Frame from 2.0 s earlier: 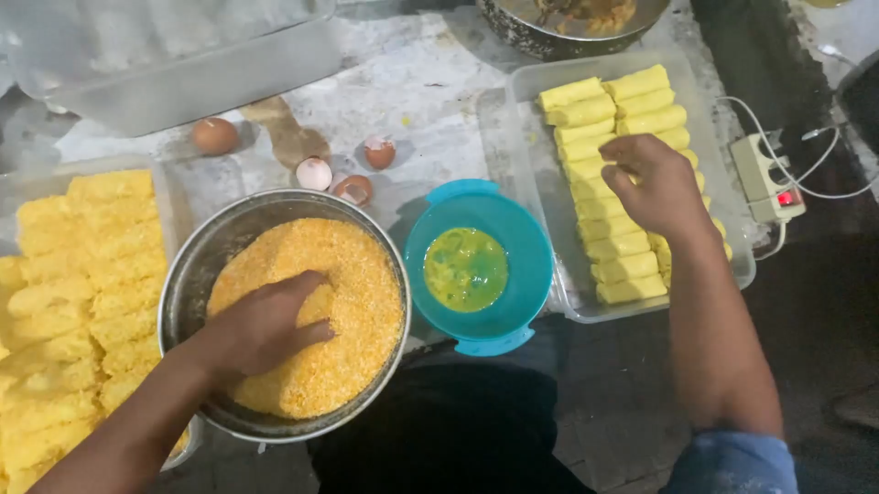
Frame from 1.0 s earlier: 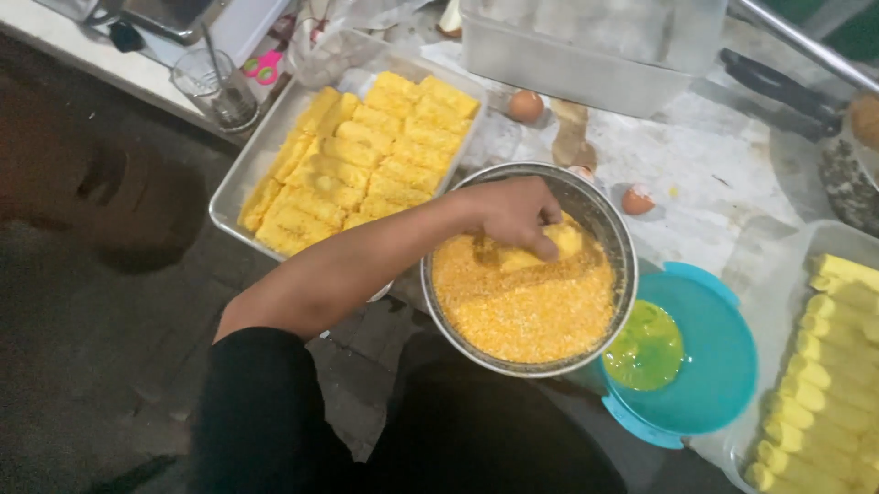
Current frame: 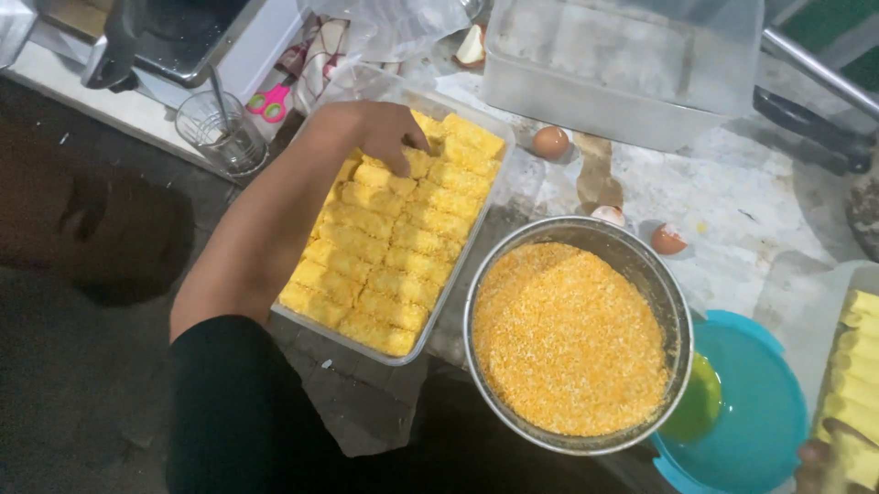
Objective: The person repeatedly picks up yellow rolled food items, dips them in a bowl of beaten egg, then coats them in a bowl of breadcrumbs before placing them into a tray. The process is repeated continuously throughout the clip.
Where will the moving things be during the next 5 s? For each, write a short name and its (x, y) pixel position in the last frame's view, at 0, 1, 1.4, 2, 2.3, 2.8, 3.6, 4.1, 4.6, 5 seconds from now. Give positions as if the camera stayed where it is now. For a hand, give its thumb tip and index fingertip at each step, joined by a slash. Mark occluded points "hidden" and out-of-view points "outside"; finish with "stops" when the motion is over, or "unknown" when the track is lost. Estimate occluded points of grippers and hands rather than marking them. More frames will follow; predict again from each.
yellow rolled pancake: hidden (682, 380) (654, 376) (653, 386) (680, 372) (701, 397) (754, 401) (715, 395) (779, 423) (717, 359)
left hand: (408, 171)/(424, 157) (652, 334)/(662, 317) (623, 325)/(625, 315) (624, 316)/(616, 309) (622, 313)/(613, 307) (619, 314)/(605, 303) (618, 308)/(602, 300) (618, 308)/(597, 298) (616, 305)/(594, 294) (602, 281)/(616, 268)

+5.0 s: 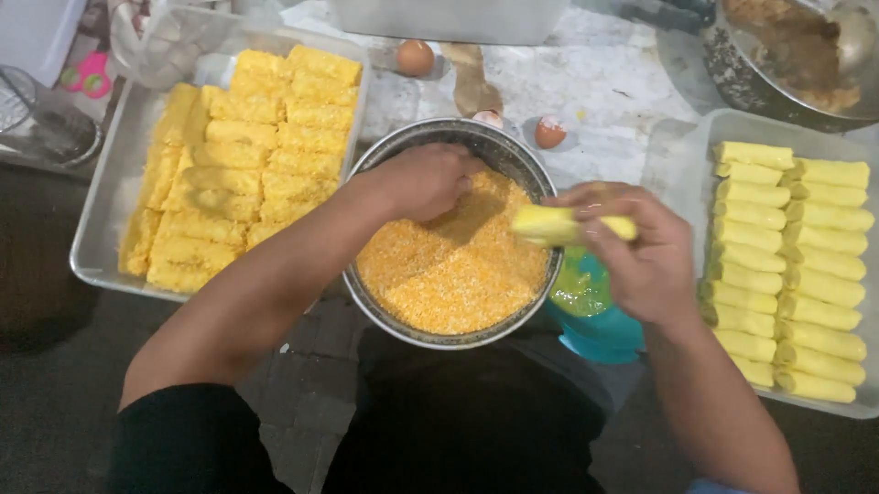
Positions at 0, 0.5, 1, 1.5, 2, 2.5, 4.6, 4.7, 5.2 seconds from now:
yellow rolled pancake: (571, 226) (442, 253) (450, 236) (457, 221) (463, 206) (454, 199) (239, 96) (248, 91) (241, 71)
yellow rolled pancake: (755, 155) (755, 155) (755, 155) (755, 155) (755, 155) (749, 152) (698, 286) (669, 291) (576, 249)
left hand: (469, 185)/(486, 170) (510, 205)/(511, 202) (460, 284)/(481, 243) (507, 255)/(497, 224) (468, 238)/(472, 185) (477, 225)/(472, 186) (249, 86)/(270, 61) (255, 85)/(275, 56) (238, 72)/(268, 20)
right hand: (582, 228)/(577, 225) (631, 287)/(623, 282) (725, 275)/(716, 268) (788, 208)/(796, 178) (787, 166)/(814, 154) (801, 144)/(826, 136) (696, 296)/(664, 264) (670, 289)/(647, 261) (605, 256)/(591, 224)

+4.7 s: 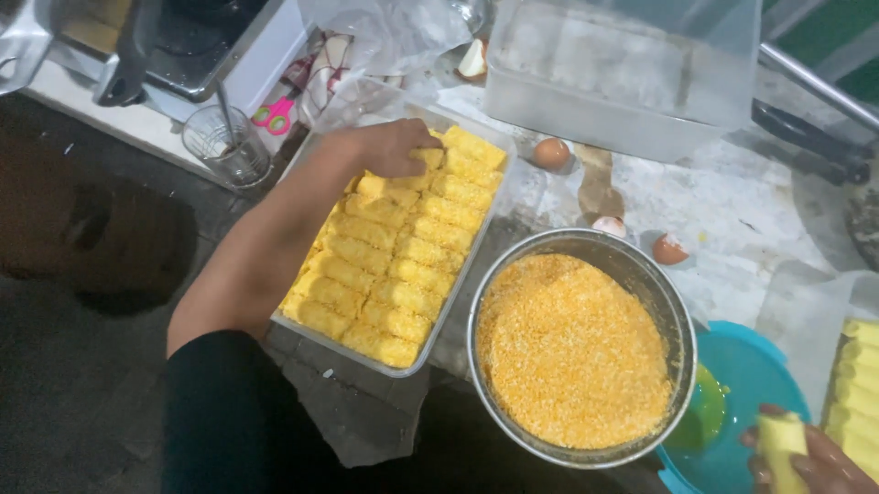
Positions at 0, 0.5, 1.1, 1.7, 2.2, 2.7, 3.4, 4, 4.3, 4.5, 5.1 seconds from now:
yellow rolled pancake: (408, 165) (407, 146) stops
yellow rolled pancake: (783, 450) (694, 379) (699, 390) (708, 398) (694, 401) (711, 397) (732, 419) (818, 424) (716, 365) (583, 358) (583, 358)
left hand: (424, 166)/(442, 142) (418, 158)/(454, 118) (647, 360)/(671, 349) (644, 345)/(653, 340) (628, 337)/(624, 337) (609, 328)/(614, 332) (652, 318)/(658, 315) (617, 305)/(628, 282) (592, 283)/(609, 275) (610, 283)/(603, 285) (580, 369)/(615, 328)
right hand: (792, 454)/(763, 412) (727, 402)/(712, 360) (702, 397)/(698, 370) (718, 412)/(723, 383) (694, 421)/(695, 400) (727, 422)/(707, 381) (746, 428)/(744, 411) (849, 440)/(829, 409) (737, 383)/(710, 362) (659, 414)/(630, 404) (766, 455)/(749, 445)

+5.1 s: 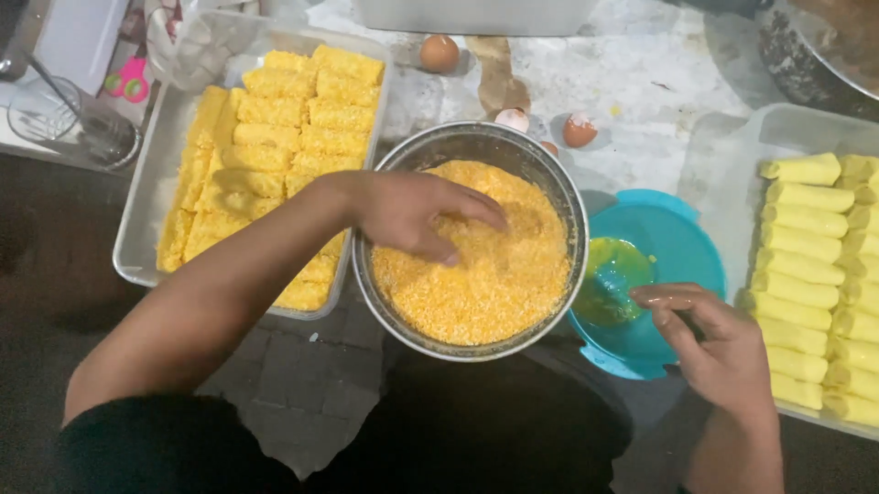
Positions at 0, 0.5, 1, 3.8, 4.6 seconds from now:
short yellow rolled pancake: (802, 169) (802, 169) (802, 169) (809, 302) (752, 334)
left hand: (453, 273)/(494, 225) (469, 288)/(443, 209) (498, 261)/(518, 218) (227, 36)/(213, 39) (277, 40)/(257, 28)
right hand: (659, 313)/(644, 309) (656, 322)/(641, 308) (834, 330)/(831, 313) (853, 257)/(827, 257) (768, 329)/(745, 283)

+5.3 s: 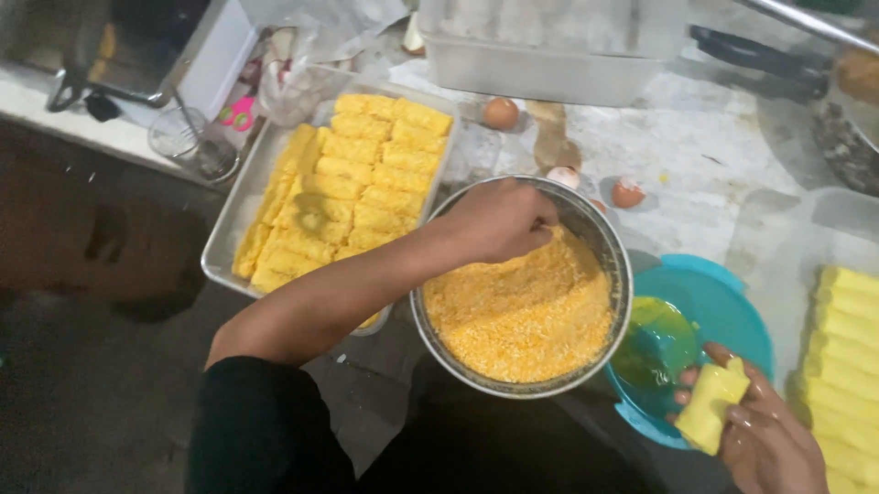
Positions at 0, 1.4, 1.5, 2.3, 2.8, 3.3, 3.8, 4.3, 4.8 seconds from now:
short yellow rolled pancake: (711, 405) (666, 319) (662, 321) (617, 340) (628, 341) (648, 324) (629, 337) (632, 344) (711, 342)
left hand: (539, 229)/(535, 238) (480, 157)/(479, 147) (568, 240)/(576, 232) (570, 271)/(568, 267) (572, 267)/(564, 264) (573, 267)/(555, 261) (576, 267)/(562, 259) (574, 264)/(567, 257) (570, 261)/(561, 255)
right hand: (729, 406)/(710, 354) (694, 347)/(684, 297) (674, 338)/(660, 294) (642, 354)/(635, 335) (659, 387)/(660, 338) (685, 353)/(690, 325) (654, 348)/(643, 331) (652, 355)/(651, 351) (735, 364)/(700, 323)

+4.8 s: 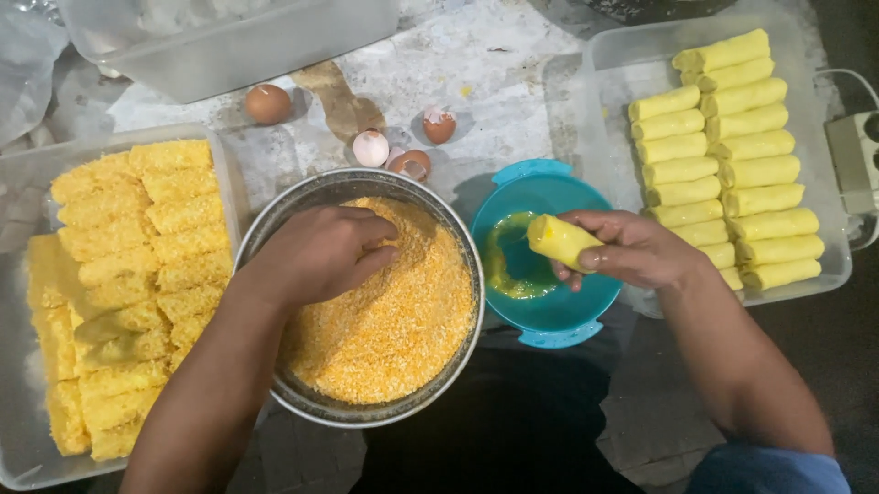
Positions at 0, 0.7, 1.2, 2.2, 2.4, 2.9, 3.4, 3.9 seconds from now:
short yellow rolled pancake: (564, 243) (514, 264) (550, 254) (370, 302) (370, 302) hidden hidden hidden
left hand: (397, 252)/(389, 246) (394, 252)/(399, 238) (395, 248)/(391, 244) (395, 223)/(390, 230) (410, 236)/(418, 234) (352, 380)/(324, 307) (374, 340)/(405, 245) (421, 294)/(413, 267)
right hand: (585, 263)/(544, 238) (531, 280)/(507, 252) (577, 247)/(556, 231) (526, 301)/(502, 309) (540, 284)/(522, 281) (563, 301)/(543, 282) (729, 219)/(716, 209) (679, 119)/(666, 92)

